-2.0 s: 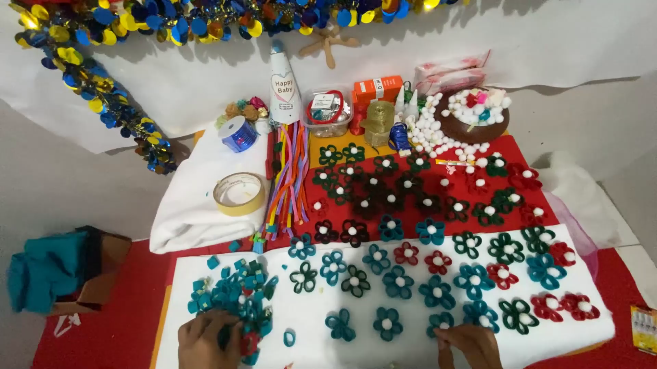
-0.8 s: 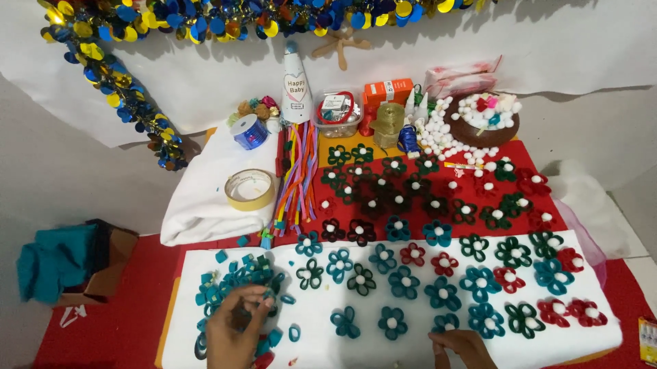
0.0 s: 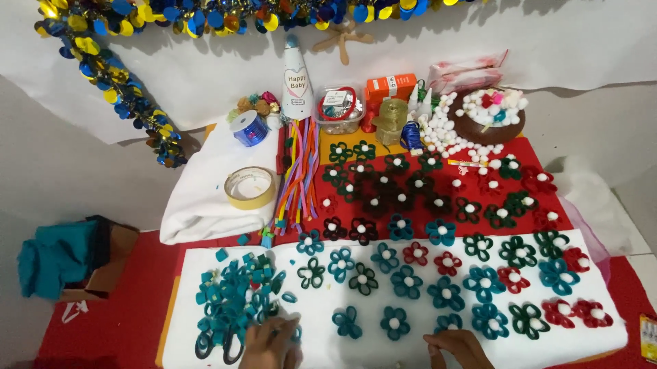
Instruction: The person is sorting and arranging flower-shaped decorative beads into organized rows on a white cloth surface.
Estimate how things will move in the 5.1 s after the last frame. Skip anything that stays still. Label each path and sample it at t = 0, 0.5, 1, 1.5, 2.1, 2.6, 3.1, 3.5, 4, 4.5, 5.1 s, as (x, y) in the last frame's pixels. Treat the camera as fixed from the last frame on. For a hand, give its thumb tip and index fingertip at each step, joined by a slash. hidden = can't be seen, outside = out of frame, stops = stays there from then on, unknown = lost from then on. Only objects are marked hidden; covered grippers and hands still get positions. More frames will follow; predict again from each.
teal felt petal loop: (297, 333) (300, 331) (331, 323) (351, 330) hidden hidden hidden hidden hidden hidden hidden
left hand: (292, 345)/(298, 318) (290, 331)/(295, 323) (329, 322)/(333, 316) (349, 328)/(346, 324) (360, 349)/(336, 299) (353, 342)/(345, 299) (364, 348)/(348, 345) (351, 342)/(352, 342) (354, 349)/(347, 330) (356, 341)/(352, 311) (353, 326)/(350, 314)
right hand: (432, 349)/(423, 336) (428, 347)/(420, 337) (341, 340)/(331, 322) (358, 328)/(350, 323) (370, 317)/(369, 317) (365, 320)/(361, 318) (361, 325)/(366, 320) (363, 321)/(367, 318) (365, 328)/(363, 320) (363, 323)/(361, 321) (367, 318)/(367, 318)

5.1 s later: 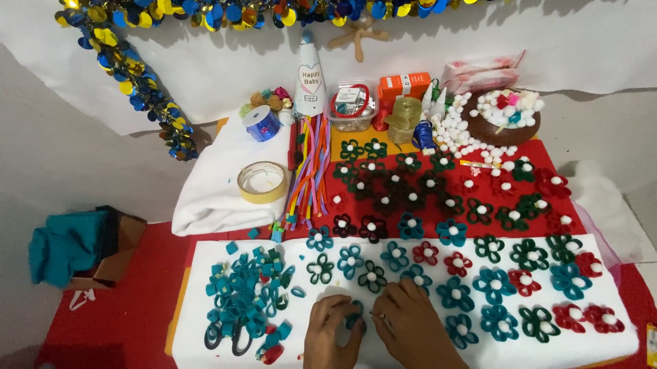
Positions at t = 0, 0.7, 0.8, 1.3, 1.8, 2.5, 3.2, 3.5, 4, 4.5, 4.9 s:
teal felt petal loop: hidden hidden hidden hidden (224, 296) (296, 296) (345, 312) hidden hidden hidden hidden
left hand: (361, 322)/(358, 309) (246, 307)/(236, 308) (245, 300)/(230, 302) (229, 283)/(226, 279) (234, 285)/(235, 279) (286, 303)/(291, 295) (354, 330)/(345, 305) (366, 341)/(353, 292) (363, 336)/(357, 295) (362, 343)/(346, 291) (360, 337)/(352, 294)
right hand: (375, 314)/(375, 314) (371, 318)/(367, 299) (379, 318)/(375, 302) (398, 318)/(392, 303) (393, 326)/(388, 312) (381, 330)/(376, 315) (372, 313)/(367, 310) (374, 317)/(373, 315) (367, 318)/(367, 315) (377, 319)/(380, 313) (371, 320)/(373, 319)

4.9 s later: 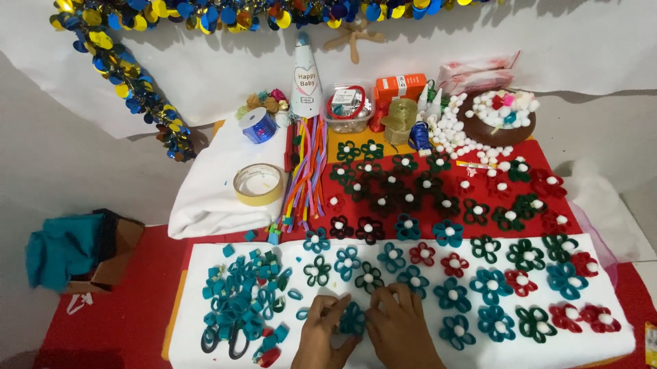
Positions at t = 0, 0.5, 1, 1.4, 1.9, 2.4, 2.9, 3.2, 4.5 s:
left hand: (357, 338)/(349, 295) (349, 337)/(340, 306) (343, 321)/(345, 319) (343, 321)/(345, 313) (359, 338)/(342, 292) (337, 315)/(329, 298) (344, 335)/(331, 306) (345, 336)/(329, 307) (344, 325)/(339, 309)
right hand: (368, 320)/(370, 320) (369, 317)/(365, 316) (358, 322)/(357, 312) (358, 315)/(355, 309) (370, 321)/(371, 312) (446, 269)/(443, 247) (483, 160)/(487, 160) (476, 163)/(480, 156) (380, 315)/(367, 308)

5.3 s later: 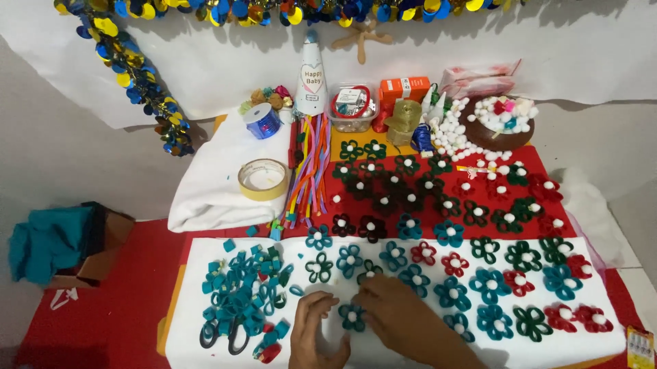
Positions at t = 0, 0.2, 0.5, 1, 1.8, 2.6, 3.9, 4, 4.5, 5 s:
teal felt flower: (352, 317) (352, 317) (352, 317) (352, 317) (354, 316) (352, 310) (357, 310) (359, 309) (357, 310) (445, 233)
left hand: (348, 333)/(339, 299) (362, 340)/(341, 291) (358, 336)/(347, 294) (357, 338)/(343, 297) (319, 324)/(310, 297) (318, 327)/(303, 298) (302, 322)/(296, 307) (304, 323)/(298, 307) (313, 321)/(304, 304) (347, 319)/(345, 304)
right hand: (362, 314)/(353, 306) (378, 316)/(376, 304) (374, 315)/(381, 324) (375, 318)/(377, 317) (366, 331)/(340, 307) (364, 341)/(345, 318) (365, 328)/(346, 308) (366, 327)/(346, 307) (363, 339)/(350, 317) (443, 242)/(431, 227)

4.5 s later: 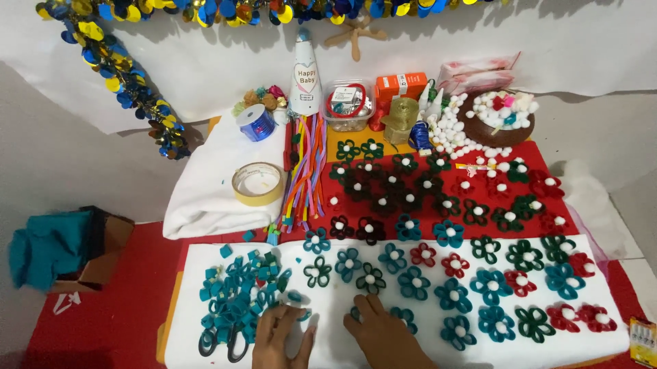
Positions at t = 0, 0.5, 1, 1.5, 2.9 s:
teal felt flower: (357, 315) (445, 236) (463, 162) stops
left hand: (313, 327)/(303, 309) (347, 325)/(345, 310) (349, 323)/(345, 310) (350, 321)/(344, 309) (241, 330)/(274, 289)
right hand: (363, 344)/(350, 321) (443, 245)/(430, 230) (461, 171)/(456, 165) (454, 168)/(450, 155) (374, 362)/(360, 332)

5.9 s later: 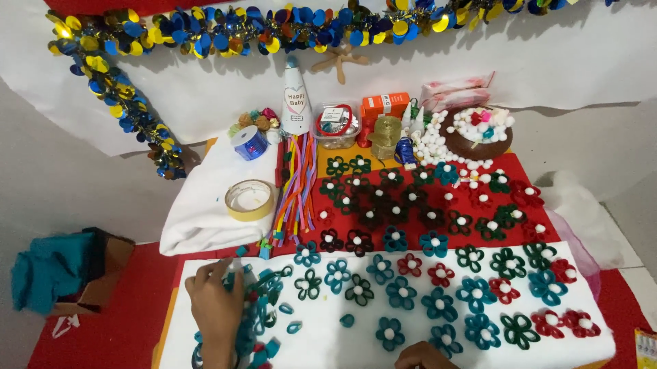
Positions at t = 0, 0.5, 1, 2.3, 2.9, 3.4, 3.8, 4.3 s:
teal felt petal loop: (242, 250) (242, 249) (278, 284) (338, 330) stops
left hand: (240, 271)/(227, 258) (245, 253)/(233, 243) (278, 292)/(274, 282) (337, 338)/(345, 322) (339, 337)/(350, 319) (228, 315)/(218, 303) (209, 297)/(203, 296) (216, 299)/(209, 298)

